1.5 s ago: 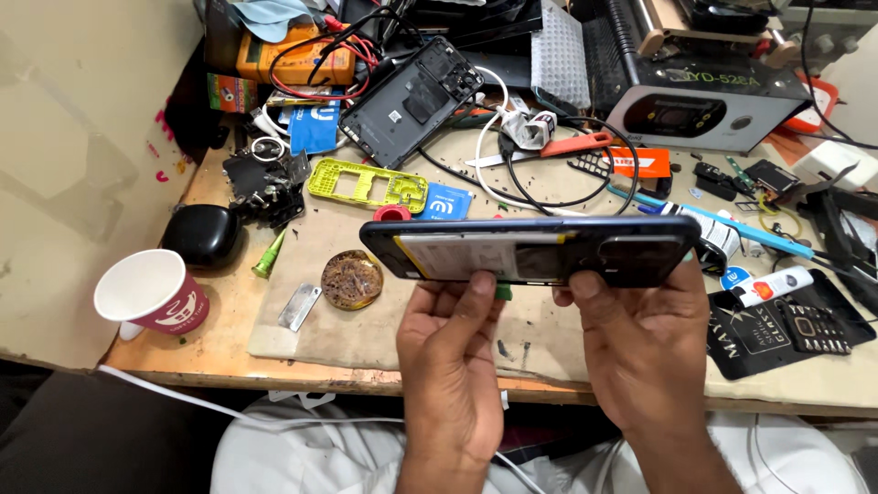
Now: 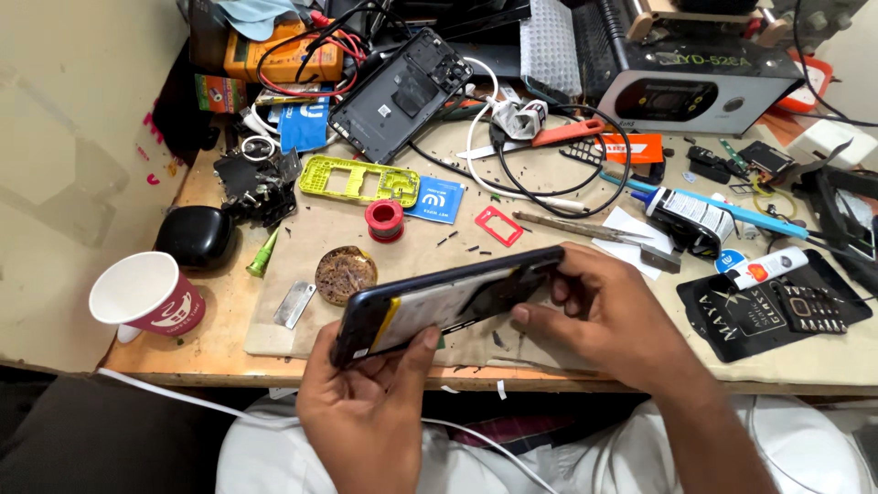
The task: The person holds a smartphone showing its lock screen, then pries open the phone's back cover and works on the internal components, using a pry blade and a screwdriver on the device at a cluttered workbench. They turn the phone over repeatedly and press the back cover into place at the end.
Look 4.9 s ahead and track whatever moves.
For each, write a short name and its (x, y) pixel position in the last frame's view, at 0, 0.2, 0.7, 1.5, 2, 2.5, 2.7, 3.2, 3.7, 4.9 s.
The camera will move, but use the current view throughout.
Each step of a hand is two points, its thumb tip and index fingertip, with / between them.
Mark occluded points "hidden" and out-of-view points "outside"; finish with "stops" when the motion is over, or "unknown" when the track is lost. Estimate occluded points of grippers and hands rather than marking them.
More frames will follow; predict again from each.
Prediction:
dark smartphone with exposed battery: (450, 302) (427, 300) (344, 308) (387, 298) (399, 295) (382, 301) (459, 315) (532, 295) (561, 301) (581, 278)
left hand: (429, 336)/(391, 314) (418, 337)/(379, 315) (350, 342)/(291, 315) (383, 337)/(341, 322) (392, 335)/(345, 321) (381, 324)/(371, 299) (425, 347)/(433, 317) (490, 315)/(461, 313) (539, 310)/(535, 295) (569, 272)/(560, 279)
right hand: (520, 320)/(536, 300) (541, 291)/(532, 258) (529, 263)/(513, 244) (434, 335)/(435, 320) (455, 318)/(456, 309) (513, 303)/(498, 295) (598, 321)/(583, 311) (628, 282)/(616, 275) (648, 291)/(630, 288) (628, 284)/(642, 235)

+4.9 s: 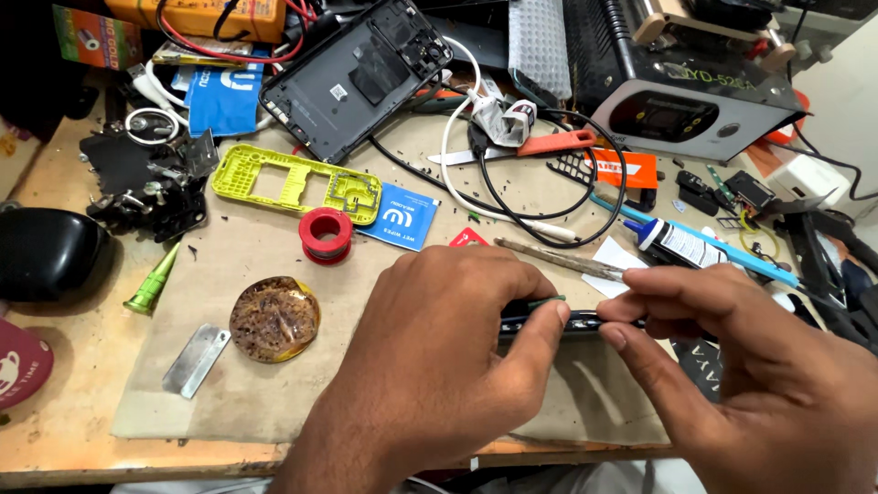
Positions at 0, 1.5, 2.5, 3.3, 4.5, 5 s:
dark smartphone with exposed battery: (565, 322) (591, 365) (593, 373) (606, 386) (597, 374) (563, 355)
left hand: (555, 320)/(541, 322) (580, 391)/(571, 363) (579, 394)/(570, 360) (585, 420)/(589, 347) (577, 387)/(570, 345) (506, 391)/(514, 340)
right hand: (615, 331)/(638, 277) (629, 368)/(620, 333) (622, 374)/(616, 344) (643, 389)/(632, 387) (632, 393)/(563, 349) (614, 385)/(550, 289)

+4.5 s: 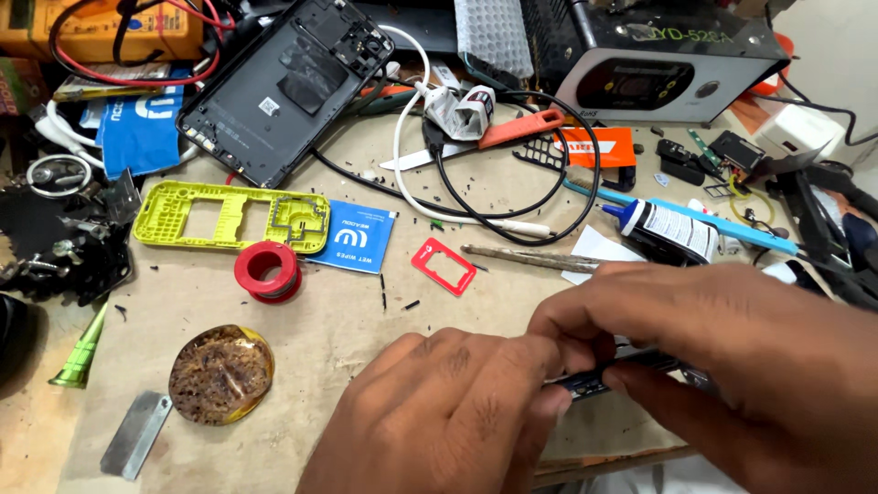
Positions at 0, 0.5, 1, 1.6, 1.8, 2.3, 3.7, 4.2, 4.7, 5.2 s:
dark smartphone with exposed battery: (583, 377) (547, 357) hidden (509, 294) (474, 301) (427, 283) (419, 335) (414, 332) (407, 333) (470, 311)
small grey metal pry blade: hidden hidden outside hidden hidden hidden hidden hidden hidden (596, 272)
left hand: (560, 400)/(548, 354) (493, 400)/(494, 347) unknown
right hand: (625, 388)/(547, 350) (606, 383)/(525, 289) unknown

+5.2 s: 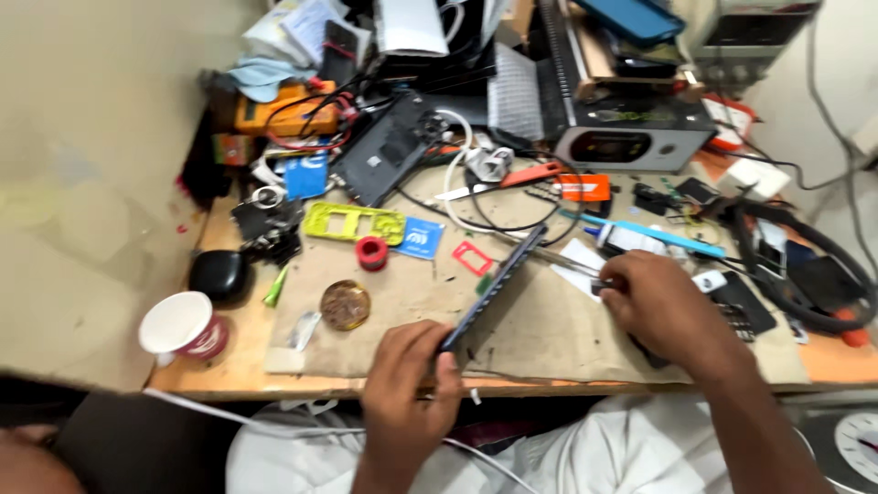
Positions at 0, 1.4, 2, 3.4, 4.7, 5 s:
dark smartphone with exposed battery: (491, 291) (519, 300) (518, 306) (501, 309) (525, 303) (524, 301)
small grey metal pry blade: (602, 284) (597, 332) (587, 346) (589, 376) hidden hidden
left hand: (444, 354)/(441, 327) (548, 337)/(548, 301) (541, 348)/(548, 309) (526, 351)/(532, 310) (502, 303)/(491, 246) (491, 285)/(483, 234)
right hand: (600, 295)/(602, 285) (611, 331)/(592, 321) (594, 350)/(588, 352) (587, 384)/(587, 373) (548, 349)/(559, 304) (544, 342)/(563, 303)

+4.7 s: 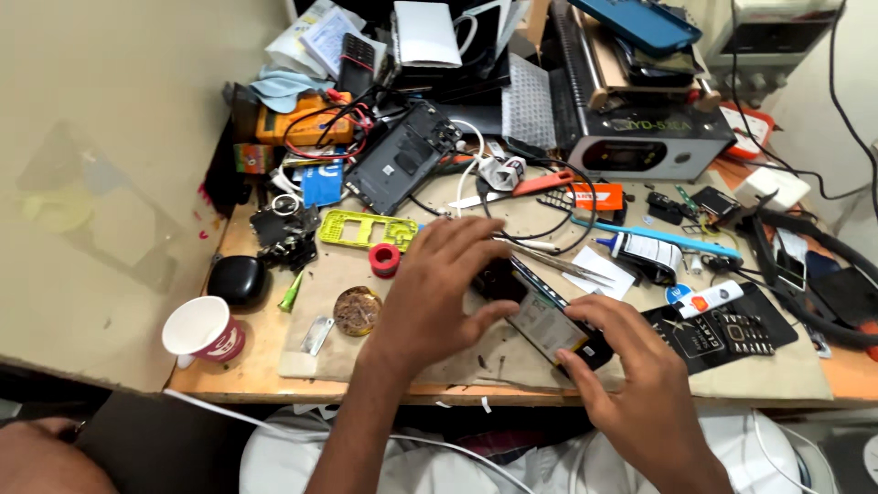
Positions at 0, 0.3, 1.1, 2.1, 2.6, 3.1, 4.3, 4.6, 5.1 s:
dark smartphone with exposed battery: (538, 310) (537, 309) (537, 300) (545, 303) (547, 301) (542, 308) (538, 321) (533, 364) (525, 364)
left hand: (514, 310)/(504, 253) (504, 292)/(496, 241) (505, 298)/(487, 235) (493, 294)/(487, 255) (494, 296)/(487, 258) (494, 298)/(489, 256) (489, 311)/(481, 274) (465, 358)/(456, 329) (473, 389)/(452, 356)
right hand: (561, 356)/(572, 311) (557, 350)/(577, 310) (559, 340)/(590, 307) (512, 345)/(505, 313) (522, 356)/(526, 346) (595, 393)/(599, 387) (598, 343)/(611, 322) (649, 371)/(652, 356) (611, 365)/(611, 352)

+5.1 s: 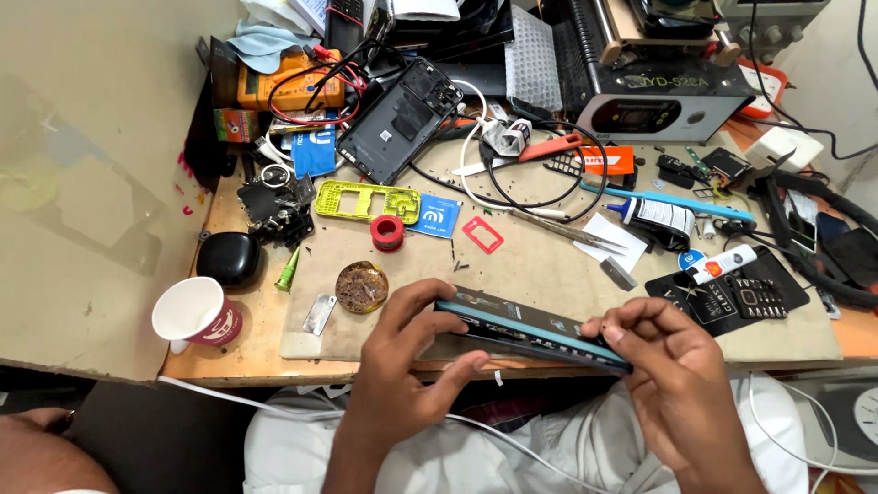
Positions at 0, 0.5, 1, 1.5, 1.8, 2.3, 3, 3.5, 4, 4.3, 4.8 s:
dark smartphone with exposed battery: (532, 333) (539, 304) (536, 288) stops
left hand: (481, 360)/(459, 328) (482, 354)/(503, 258) (495, 344)/(503, 250) (491, 328)/(495, 240) (491, 313)/(497, 234) (494, 323)/(502, 238) (493, 317)/(497, 237) (493, 318)/(496, 242) (493, 314)/(494, 245) stops
right hand: (617, 331)/(617, 318) (599, 282)/(601, 267) (581, 274)/(586, 259) (550, 333)/(545, 322) (542, 315)/(542, 300) (536, 333)/(533, 313) (533, 332)/(528, 312) (540, 343)/(522, 321) (543, 330)/(528, 318) (549, 329)/(530, 316) (543, 329)/(542, 319)

